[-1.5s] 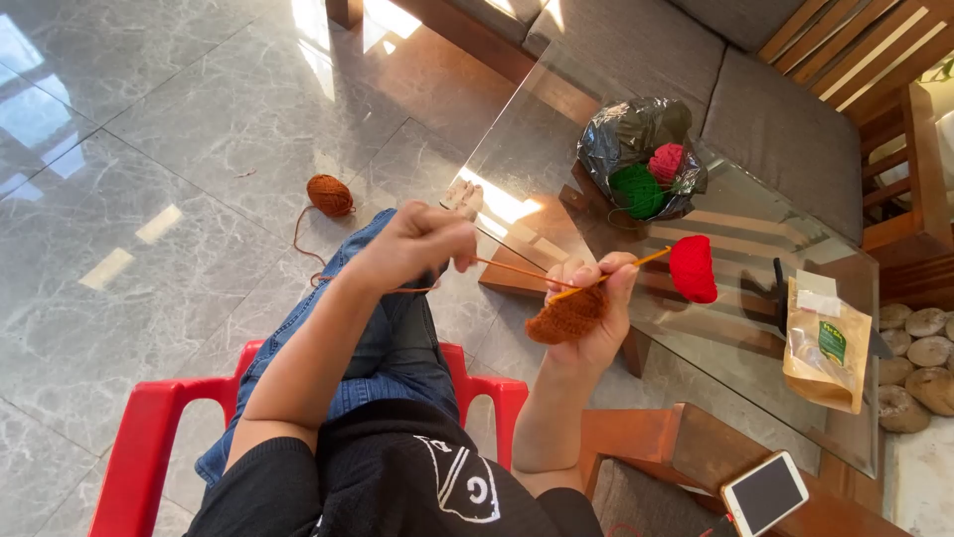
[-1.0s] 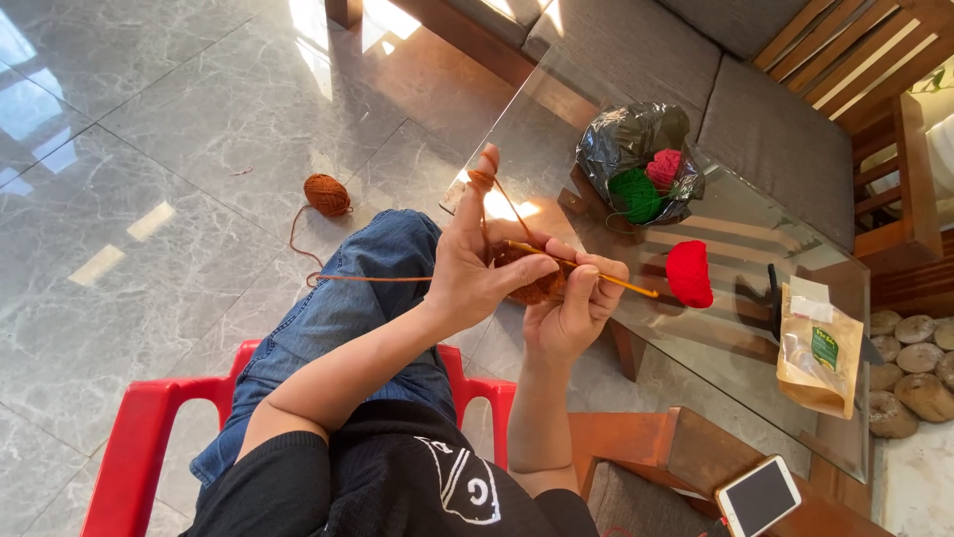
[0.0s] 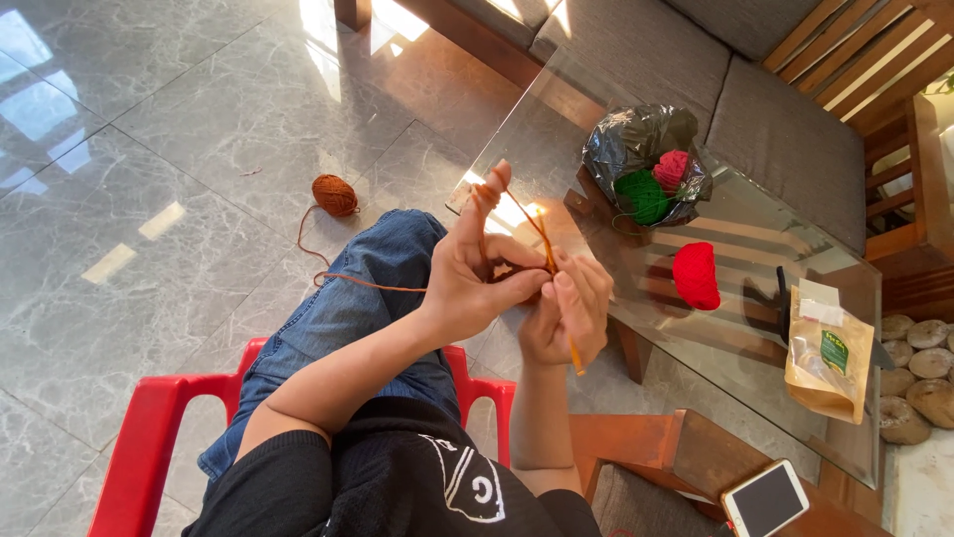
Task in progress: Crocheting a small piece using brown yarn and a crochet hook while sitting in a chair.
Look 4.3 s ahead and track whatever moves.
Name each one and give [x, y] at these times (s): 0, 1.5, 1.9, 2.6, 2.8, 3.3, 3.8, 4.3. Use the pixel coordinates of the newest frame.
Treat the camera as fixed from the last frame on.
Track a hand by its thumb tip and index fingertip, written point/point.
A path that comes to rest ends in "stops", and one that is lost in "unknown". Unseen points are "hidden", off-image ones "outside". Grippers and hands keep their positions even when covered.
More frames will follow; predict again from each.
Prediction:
orange crochet hook: [559, 292] [620, 316] [616, 294] [579, 266] [595, 267] [601, 281] [601, 288] [580, 304]
brown crochet piece: [516, 277] [510, 310] [502, 316] [532, 283] [554, 303] [570, 322] [555, 294] [542, 292]
left hand: [550, 293]/[510, 173] [528, 298]/[537, 205] [522, 303]/[548, 245] [551, 285]/[505, 189] [500, 237]/[468, 158] [506, 260]/[505, 193] [550, 300]/[520, 190] [537, 281]/[535, 218]
right hand: [546, 289]/[555, 280] [642, 329]/[626, 315] [638, 298]/[618, 291] [587, 264]/[576, 265] [612, 267]/[592, 264] [620, 274]/[600, 279] [611, 286]/[598, 287] [565, 289]/[592, 305]

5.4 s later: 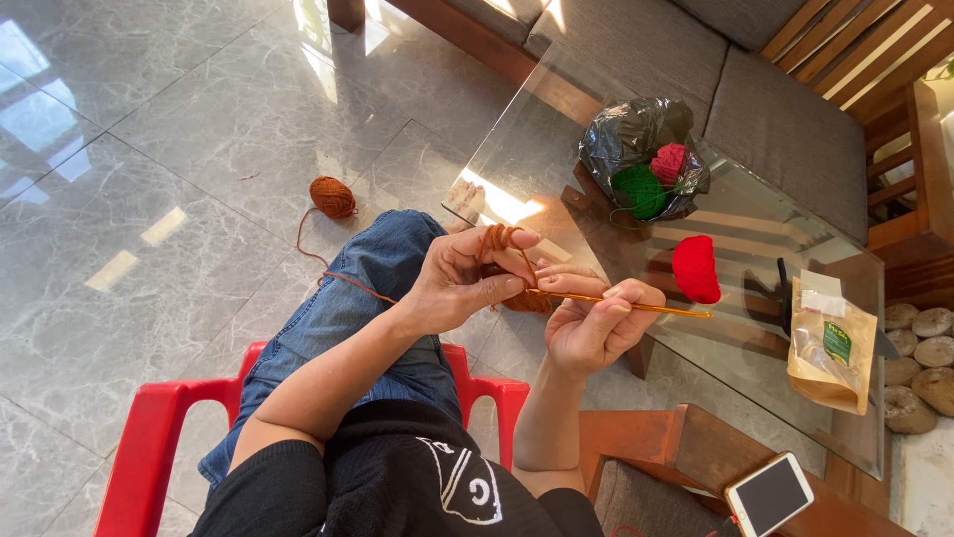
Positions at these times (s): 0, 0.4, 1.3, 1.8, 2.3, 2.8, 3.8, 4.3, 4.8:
orange crochet hook: [619, 303] [622, 302] [603, 323] [549, 294] [582, 311] [596, 284] [576, 284] [588, 296] [600, 298]
brown crochet piece: [529, 298] [524, 300] [535, 290] [514, 283] [503, 282] [505, 302] [532, 318] [540, 331] [546, 307]
left hand: [524, 284]/[535, 241] [518, 280]/[524, 232] [532, 281]/[531, 229] [529, 263]/[511, 200] [514, 267]/[516, 212] [517, 280]/[521, 244] [509, 310]/[528, 194] [489, 265]/[470, 282] [558, 306]/[540, 200]
right hand: [626, 303]/[622, 302] [632, 306]/[621, 295] [605, 304]/[594, 308] [533, 286]/[552, 288] [577, 293]/[583, 305] [610, 280]/[607, 277] [597, 279]/[591, 275] [606, 287]/[600, 283] [621, 300]/[614, 299]

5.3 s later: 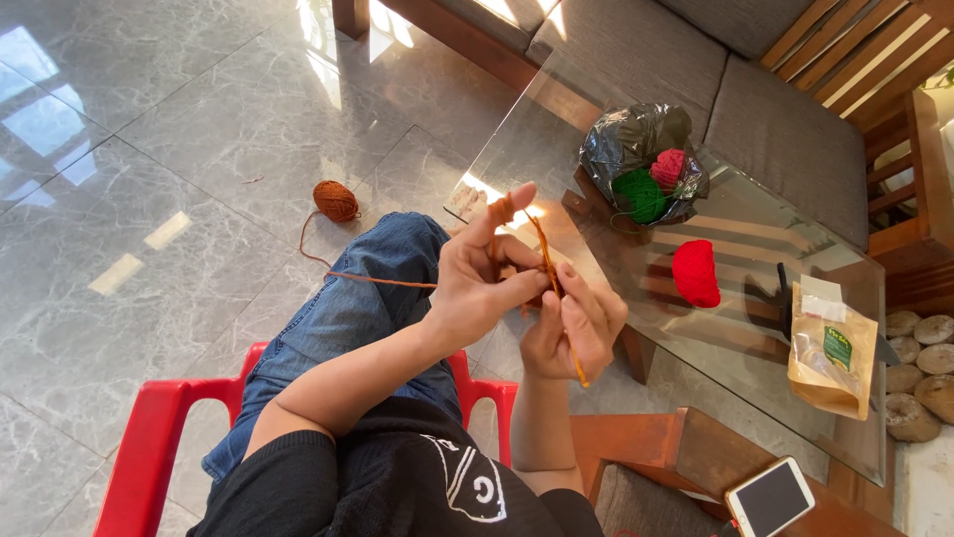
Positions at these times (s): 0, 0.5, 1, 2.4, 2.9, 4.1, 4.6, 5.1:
orange crochet hook: [560, 301] [586, 318] [597, 326] [594, 281] [605, 293] [614, 312] [583, 308] [594, 277]
brown crochet piece: [522, 286] [523, 293] [506, 297] [552, 293] [541, 323] [555, 303] [547, 292] [534, 298]
left hand: [547, 282]/[530, 193] [533, 285]/[527, 195] [525, 279]/[533, 211] [560, 297]/[544, 228] [515, 255]/[510, 258] [562, 299]/[533, 204] [539, 290]/[526, 187] [533, 299]/[539, 229]
right hand: [546, 293]/[562, 304] [586, 321]/[597, 322] [601, 334]/[613, 326] [617, 285]/[607, 283] [621, 290]/[616, 288] [629, 311]/[625, 317] [588, 310]/[583, 309] [616, 279]/[603, 269]

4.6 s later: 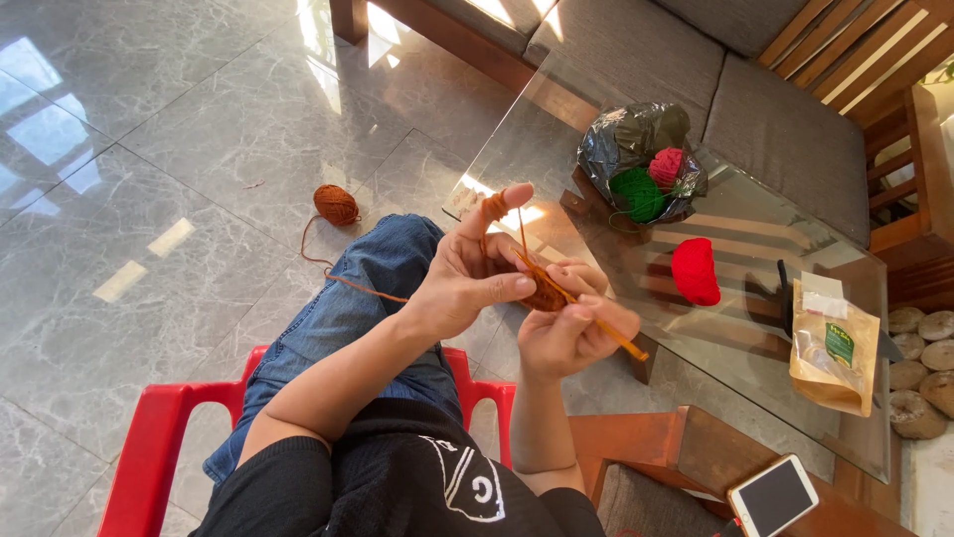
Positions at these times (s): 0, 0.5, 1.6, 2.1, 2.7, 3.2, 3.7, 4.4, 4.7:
orange crochet hook: [581, 306] [592, 275] [613, 315] [610, 300] [570, 321] [572, 320] [606, 329] [601, 312] [613, 294]
brown crochet piece: [546, 291] [533, 297] [515, 308] [523, 322] [528, 303] [516, 299] [506, 305] [500, 295] [513, 326]
left hand: [538, 289]/[523, 187] [532, 298]/[537, 228] [519, 299]/[529, 237] [529, 312]/[535, 254] [532, 283]/[521, 222] [524, 289]/[518, 210] [518, 291]/[531, 224] [517, 280]/[523, 290] [530, 307]/[543, 281]
right hand: [587, 308]/[582, 308] [615, 277]/[602, 267] [626, 321]/[623, 313] [634, 307]/[620, 299] [555, 315]/[576, 322] [561, 320]/[579, 317] [604, 321]/[614, 326] [586, 297]/[585, 312] [618, 289]/[620, 288]

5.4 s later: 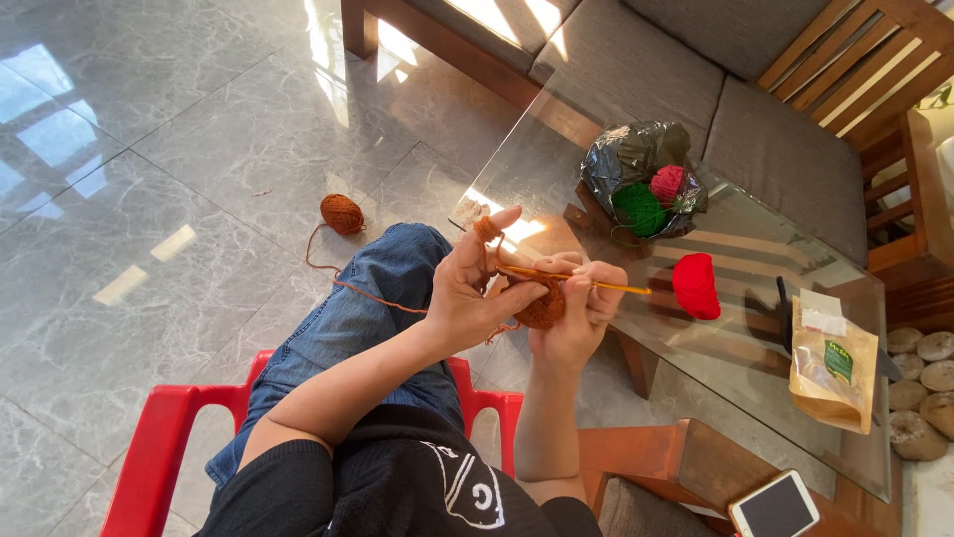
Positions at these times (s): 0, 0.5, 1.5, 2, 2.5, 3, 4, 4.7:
orange crochet hook: [575, 280] [575, 276] [594, 279] [603, 286] [606, 292] [574, 280] [589, 295] [588, 299]
brown crochet piece: [538, 303] [540, 312] [529, 301] [523, 315] [507, 321] [540, 302] [549, 327] [551, 328]
left hand: [547, 293]/[517, 209] [484, 282]/[470, 291] [540, 299]/[537, 230] [535, 309]/[538, 231] [524, 303]/[536, 241] [543, 289]/[533, 253] [504, 306]/[507, 180] [546, 349]/[556, 229]
right hand: [586, 279]/[581, 279] [591, 272]/[590, 270] [615, 283]/[608, 280] [624, 285]/[620, 281] [623, 292]/[620, 286] [598, 279]/[586, 275] [604, 290]/[602, 289] [605, 296]/[599, 295]

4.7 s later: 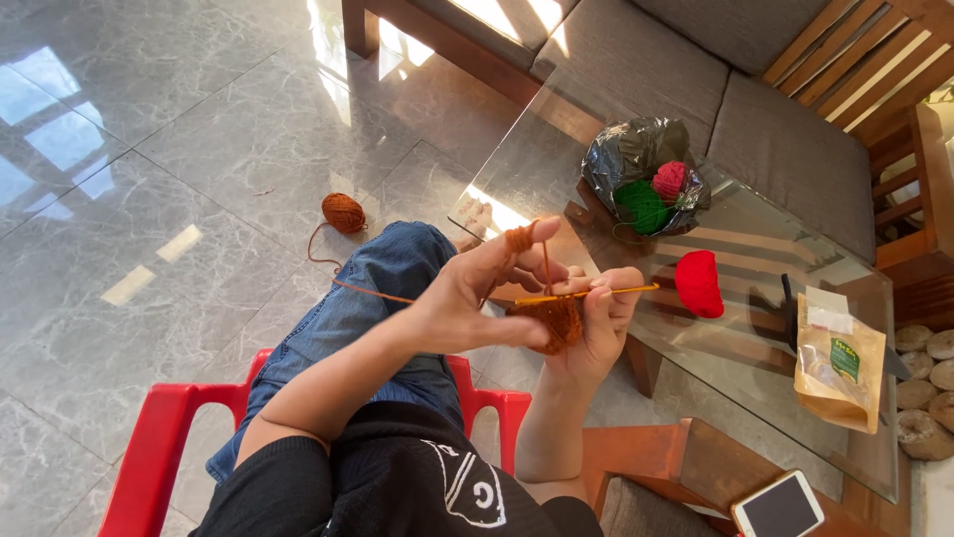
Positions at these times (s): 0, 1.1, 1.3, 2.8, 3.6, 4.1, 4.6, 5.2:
orange crochet hook: [587, 294] [597, 319] [598, 328] [629, 337] [596, 280] [580, 272] [604, 270] [609, 274]
brown crochet piece: [550, 324] [520, 297] [516, 298] [505, 322] [542, 316] [518, 309] stops
left hand: [544, 345]/[553, 222] [538, 290]/[531, 205] [536, 285]/[528, 204] [528, 297]/[546, 261] [546, 303]/[551, 266] [545, 288]/[543, 263] [538, 281]/[534, 268] [540, 283]/[536, 272]
right hand: [604, 290]/[599, 290] [605, 326]/[612, 332] [608, 335]/[615, 335] [641, 338]/[646, 340] [623, 278]/[615, 277] [600, 262]/[588, 259] [630, 269]/[626, 266] [630, 276]/[632, 270]

